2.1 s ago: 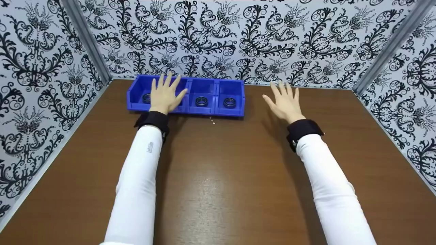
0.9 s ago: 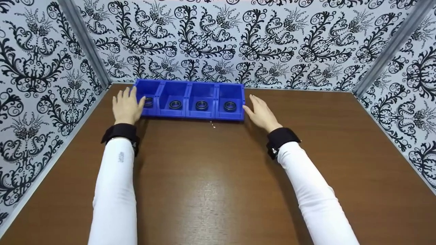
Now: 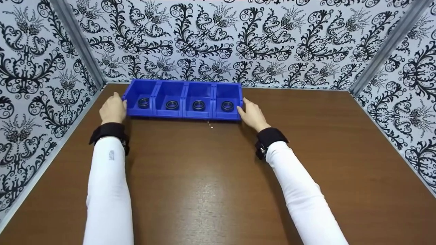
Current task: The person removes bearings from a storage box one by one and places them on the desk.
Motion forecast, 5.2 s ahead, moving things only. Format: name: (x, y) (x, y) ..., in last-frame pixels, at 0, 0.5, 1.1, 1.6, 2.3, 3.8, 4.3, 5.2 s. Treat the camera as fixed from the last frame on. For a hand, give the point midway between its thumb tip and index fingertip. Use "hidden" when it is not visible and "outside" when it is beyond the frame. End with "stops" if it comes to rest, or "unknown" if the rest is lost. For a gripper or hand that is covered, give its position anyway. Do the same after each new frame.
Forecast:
blue four-compartment storage box: (184, 100) (184, 100) (185, 100) (185, 100) (188, 103) (199, 108) (204, 110) (216, 114)
left hand: (122, 99) (128, 101) (124, 103) (125, 103) (129, 104) (139, 110) (144, 112) (154, 116)
right hand: (242, 104) (242, 105) (242, 105) (242, 107) (246, 108) (259, 113) (265, 116) (277, 120)

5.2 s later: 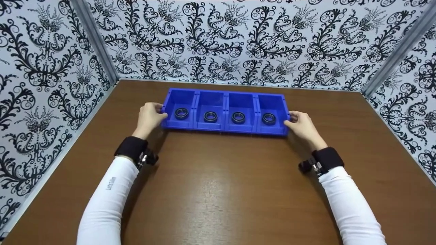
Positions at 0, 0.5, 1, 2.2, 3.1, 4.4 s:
blue four-compartment storage box: (225, 112) (231, 114) (235, 116) (239, 120) (241, 123) (241, 123)
left hand: (165, 112) (170, 114) (174, 116) (177, 121) (178, 124) (177, 125)
right hand: (286, 119) (292, 121) (298, 123) (305, 129) stops

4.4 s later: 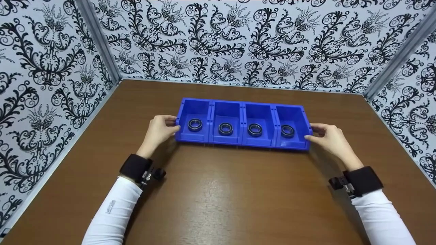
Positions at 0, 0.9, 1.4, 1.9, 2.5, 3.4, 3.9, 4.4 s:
right hand: (308, 132) (294, 129) (286, 130) (283, 132) stops

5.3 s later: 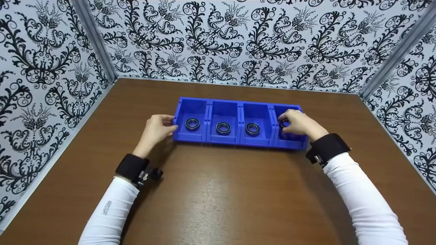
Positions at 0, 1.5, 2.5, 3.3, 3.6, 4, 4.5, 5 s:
black and silver ball bearing: (285, 123) (289, 118) (291, 119) (294, 124) (295, 126) (296, 132) (298, 137) (299, 142)
right hand: (283, 127) (284, 122) (286, 123) (288, 128) (289, 132) (290, 136) (292, 142) (293, 146)

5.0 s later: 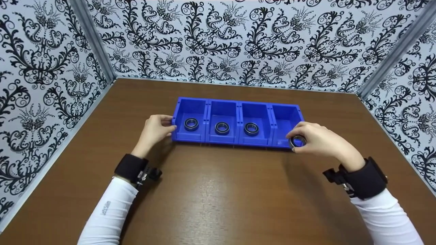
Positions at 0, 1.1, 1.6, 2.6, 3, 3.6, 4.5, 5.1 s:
black and silver ball bearing: (298, 142) (300, 156) (300, 164) (300, 177) (298, 181) (296, 186) stops
right hand: (291, 146) (293, 161) (294, 169) (293, 183) (293, 187) (290, 191) stops

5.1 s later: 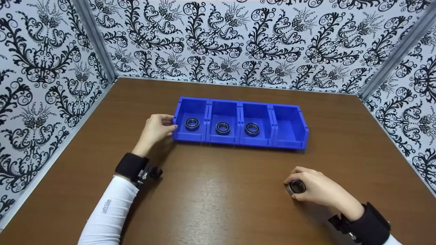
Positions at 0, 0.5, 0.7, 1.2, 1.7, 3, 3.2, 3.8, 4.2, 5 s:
right hand: (289, 192) (289, 192) (289, 192) (288, 192) (290, 189) (287, 155) (285, 149) (279, 139) (272, 130) (259, 124)

